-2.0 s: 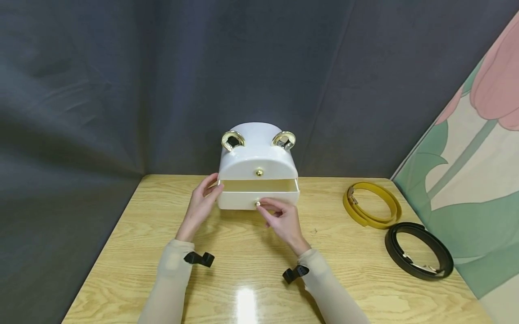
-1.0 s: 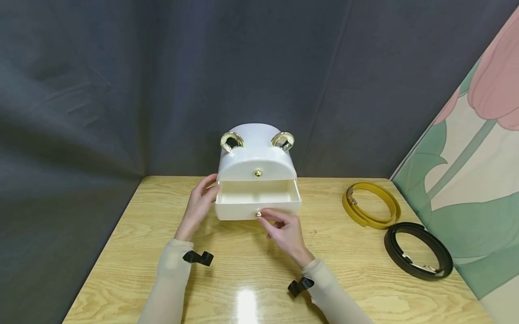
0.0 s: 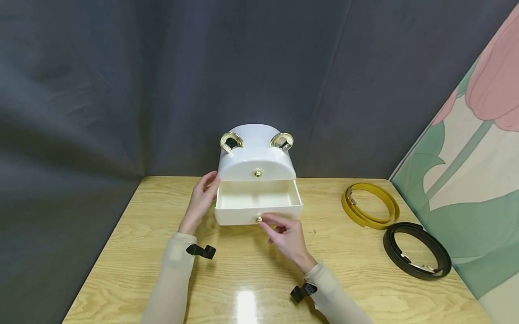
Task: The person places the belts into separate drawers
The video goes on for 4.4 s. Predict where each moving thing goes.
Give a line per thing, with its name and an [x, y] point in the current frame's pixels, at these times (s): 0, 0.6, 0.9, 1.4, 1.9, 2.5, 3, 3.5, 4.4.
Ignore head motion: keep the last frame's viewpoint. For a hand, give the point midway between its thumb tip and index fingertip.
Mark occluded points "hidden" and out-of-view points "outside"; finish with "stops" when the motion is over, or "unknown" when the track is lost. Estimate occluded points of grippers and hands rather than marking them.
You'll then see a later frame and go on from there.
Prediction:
right hand: [266, 222] [266, 226] [266, 226] [267, 226] [280, 218] [296, 211] [315, 201] [328, 199] [344, 200]

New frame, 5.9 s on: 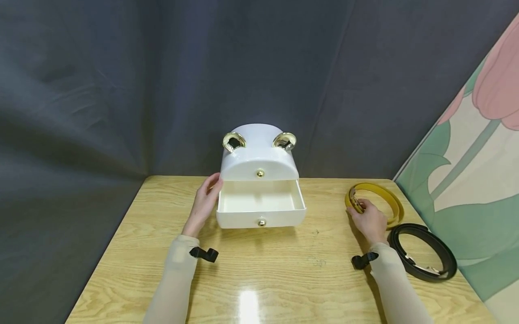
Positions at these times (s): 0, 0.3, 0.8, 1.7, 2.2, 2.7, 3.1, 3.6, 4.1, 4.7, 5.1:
coiled yellow belt: [375, 205] [375, 206] [374, 206] [361, 200] [347, 195] [338, 190] [328, 193] [314, 202] [291, 207] [267, 209] [262, 204]
right hand: [359, 204] [359, 205] [359, 206] [354, 200] [345, 198] [341, 199] [335, 204] [317, 219] [297, 227] [280, 219] [274, 212]

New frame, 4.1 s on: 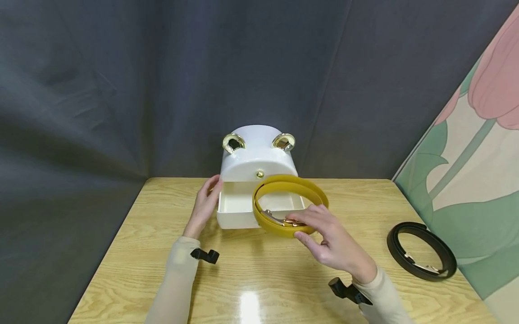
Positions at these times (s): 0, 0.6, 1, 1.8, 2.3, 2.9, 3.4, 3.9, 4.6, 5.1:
coiled yellow belt: [290, 206] [266, 208] [262, 204] [259, 196] stops
right hand: [297, 226] [279, 218] [274, 212] [270, 201] [264, 204] [264, 209] [265, 208] [260, 201] stops

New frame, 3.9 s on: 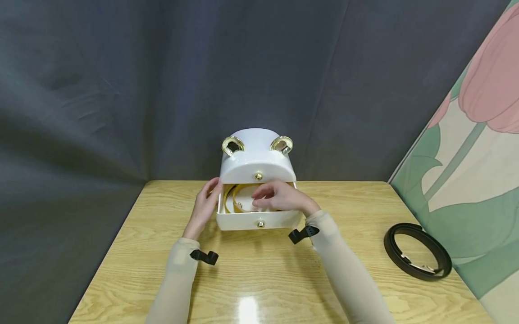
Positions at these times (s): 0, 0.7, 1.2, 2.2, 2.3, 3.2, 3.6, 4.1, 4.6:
right hand: [259, 202] [260, 203] [262, 200] [267, 226] [266, 227] [266, 226] [266, 225] [265, 223] [265, 220]

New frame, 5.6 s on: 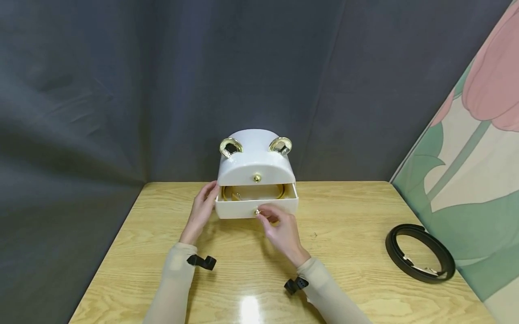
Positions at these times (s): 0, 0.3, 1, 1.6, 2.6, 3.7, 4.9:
right hand: [263, 213] [262, 210] [261, 205] [261, 201] [261, 196] [262, 209] [261, 211]

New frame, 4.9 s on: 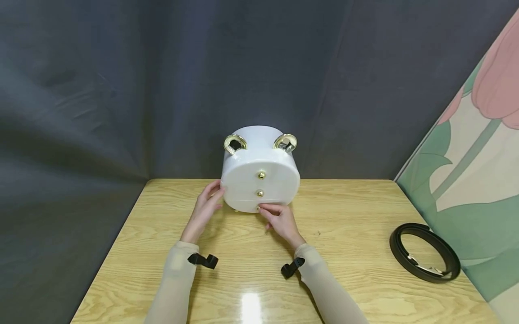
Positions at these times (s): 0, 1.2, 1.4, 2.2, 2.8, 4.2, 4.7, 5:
white half-round drawer with gold knob: [259, 207] [259, 210] [259, 211] [260, 214] [260, 219] [262, 223] stops
right hand: [264, 208] [265, 217] [265, 219] [265, 224] [265, 233] [268, 244] [277, 247] [285, 247]

